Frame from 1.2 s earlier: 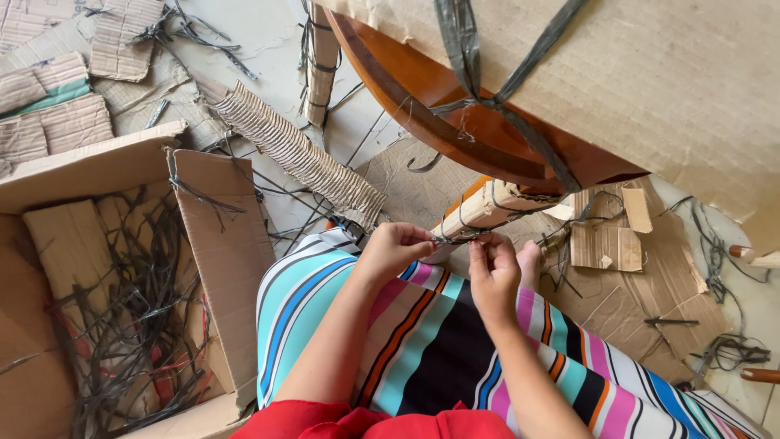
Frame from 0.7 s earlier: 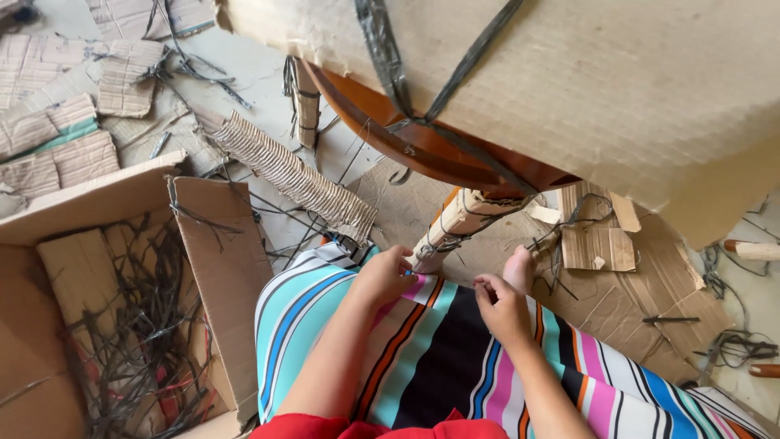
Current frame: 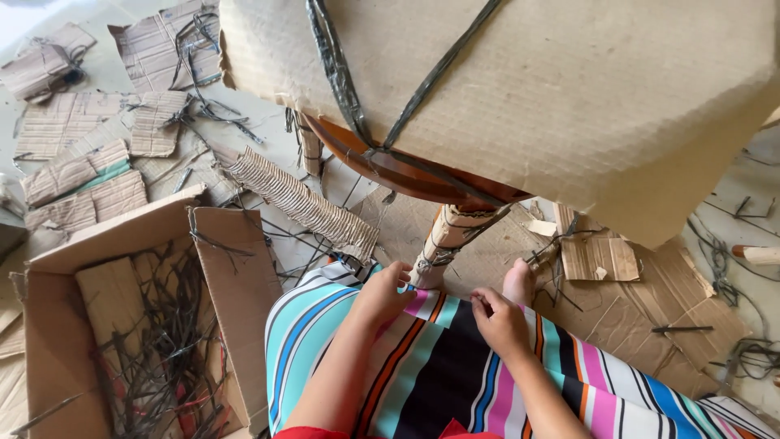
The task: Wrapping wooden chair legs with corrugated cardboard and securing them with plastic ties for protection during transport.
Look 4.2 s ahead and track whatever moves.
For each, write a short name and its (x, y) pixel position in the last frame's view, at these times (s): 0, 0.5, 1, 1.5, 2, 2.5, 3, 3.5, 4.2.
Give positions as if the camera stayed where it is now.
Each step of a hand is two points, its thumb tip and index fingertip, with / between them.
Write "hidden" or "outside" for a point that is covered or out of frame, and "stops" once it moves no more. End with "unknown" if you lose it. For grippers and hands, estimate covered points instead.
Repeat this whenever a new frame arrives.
corrugated cardboard strip: (300, 204) (300, 204) (300, 204) (300, 198) (327, 228) (393, 284) (396, 261) (429, 256) (323, 253)
black plastic tie: hidden hidden hidden hidden hidden hidden hidden (291, 239) (174, 272)
left hand: (413, 295)/(411, 271) (437, 287)/(425, 246) (390, 291)/(394, 259) (396, 268)/(377, 236) (413, 310)/(383, 275) (409, 382)/(420, 374) (319, 264)/(326, 235) (276, 265)/(283, 234) (168, 293)/(171, 292)
right hand: (473, 300)/(471, 294) (477, 297)/(476, 293) (477, 299)/(474, 294) (473, 305)/(471, 298) (457, 313)/(456, 297) (408, 328)/(417, 318) (418, 287)/(423, 281) (477, 302)/(472, 280) (373, 304)/(369, 295)

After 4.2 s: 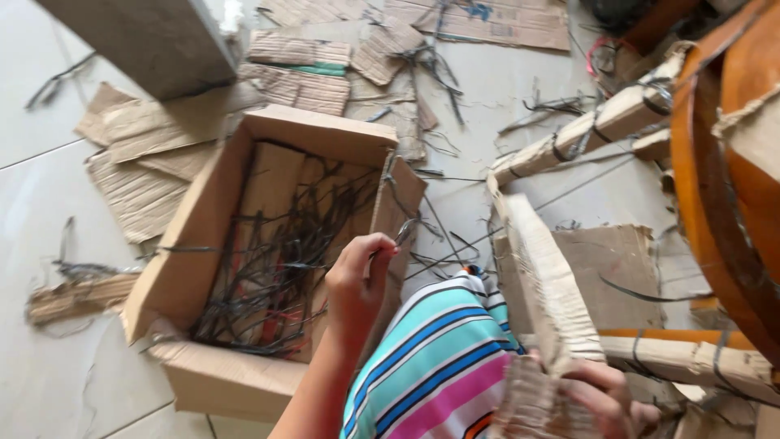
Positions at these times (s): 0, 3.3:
corrugated cardboard strip: (548, 307) outside
open cardboard box of ties: (278, 256) outside
right hand: (567, 390)/(565, 377) outside

